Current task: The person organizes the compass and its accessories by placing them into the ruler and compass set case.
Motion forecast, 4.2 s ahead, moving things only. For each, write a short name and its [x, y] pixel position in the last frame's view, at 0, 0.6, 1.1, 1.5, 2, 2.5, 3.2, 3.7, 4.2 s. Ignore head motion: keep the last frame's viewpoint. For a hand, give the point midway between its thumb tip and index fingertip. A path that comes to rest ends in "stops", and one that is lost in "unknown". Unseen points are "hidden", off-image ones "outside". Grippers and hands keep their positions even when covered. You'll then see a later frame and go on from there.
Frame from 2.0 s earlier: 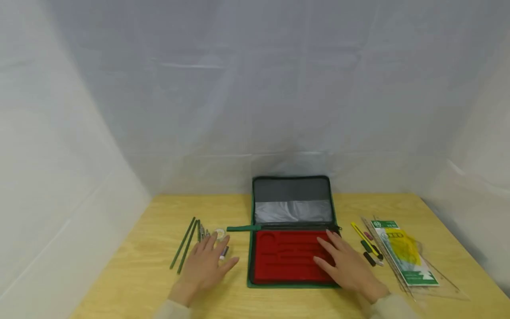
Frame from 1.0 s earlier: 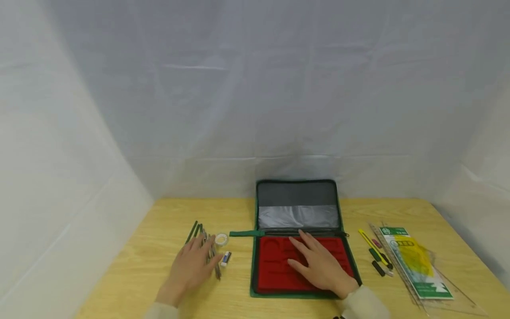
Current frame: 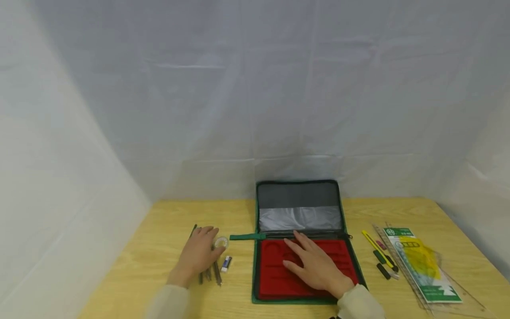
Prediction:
small clear tape roll: [222, 243] [222, 242] [222, 241] [222, 232] [250, 232] [275, 245] stops
left hand: [215, 236] [219, 238] [220, 238] [220, 229] [248, 227] [271, 243] [271, 247] stops

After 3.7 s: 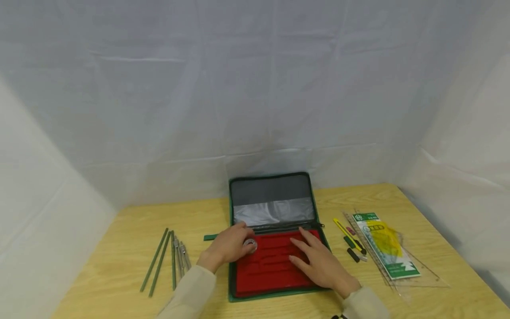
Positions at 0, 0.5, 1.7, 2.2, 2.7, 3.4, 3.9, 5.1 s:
white eraser with blue sleeve: [201, 266] [201, 266] [201, 266] [201, 266] [202, 262] [204, 263] [210, 257] [254, 260]
left hand: [249, 241] [248, 244] [217, 241] [201, 251] [198, 263] [198, 266] [204, 258] [245, 261]
right hand: [283, 245] [283, 245] [279, 247] [264, 249] unknown

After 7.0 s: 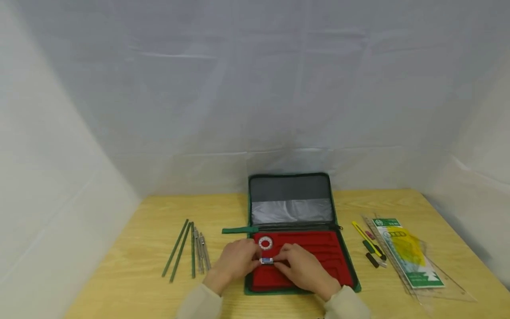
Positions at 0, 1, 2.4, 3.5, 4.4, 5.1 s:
silver metal compass: [205, 253] [205, 253] [205, 257] [213, 253] [221, 240] [268, 236]
left hand: [254, 258] [239, 249] [203, 255] [208, 250] [218, 243] [259, 239]
right hand: [266, 260] [263, 252] [250, 252] [259, 253] [278, 244] [311, 241]

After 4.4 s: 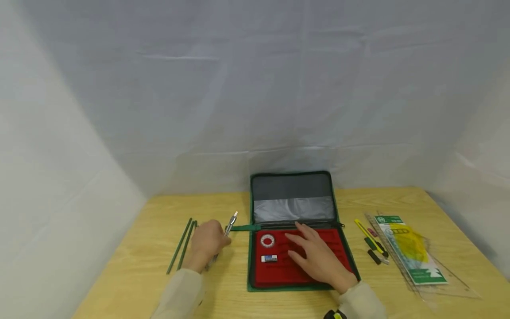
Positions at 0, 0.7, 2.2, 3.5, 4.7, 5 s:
silver metal compass: [223, 237] [269, 233] [318, 250] [311, 250] [312, 249] [316, 249]
left hand: [220, 240] [261, 236] [299, 246] [287, 261] stops
right hand: [280, 241] [312, 238] [344, 244] [312, 258] stops

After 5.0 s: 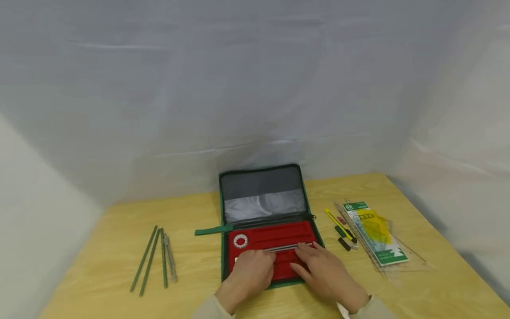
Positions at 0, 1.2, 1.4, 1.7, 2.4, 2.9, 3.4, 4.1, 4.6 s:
silver metal compass: [287, 247] [270, 249] stops
silver metal compass: [171, 257] [171, 257] [171, 257] [171, 257] [171, 257] [164, 255] [165, 256] [168, 254] [184, 234]
left hand: [263, 263] [230, 244] [216, 244] [197, 247] [174, 253] [168, 258] [164, 252] [167, 252] [186, 235]
right hand: [285, 254] [272, 240] [265, 239] [256, 240] [239, 241] [237, 243] [242, 244] [257, 240] [268, 235]

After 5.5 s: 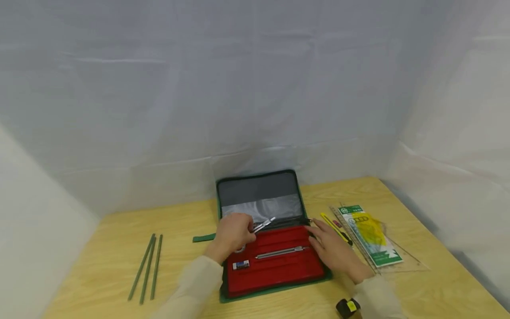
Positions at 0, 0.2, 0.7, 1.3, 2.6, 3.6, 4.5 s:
silver metal compass: [254, 231] [269, 233] [282, 240] [285, 241] [280, 244] stops
left hand: [245, 232] [256, 235] [269, 241] [271, 240] [254, 250] [258, 244] [259, 242]
right hand: [299, 230] [301, 231] [306, 234] [305, 237] [284, 250] unknown

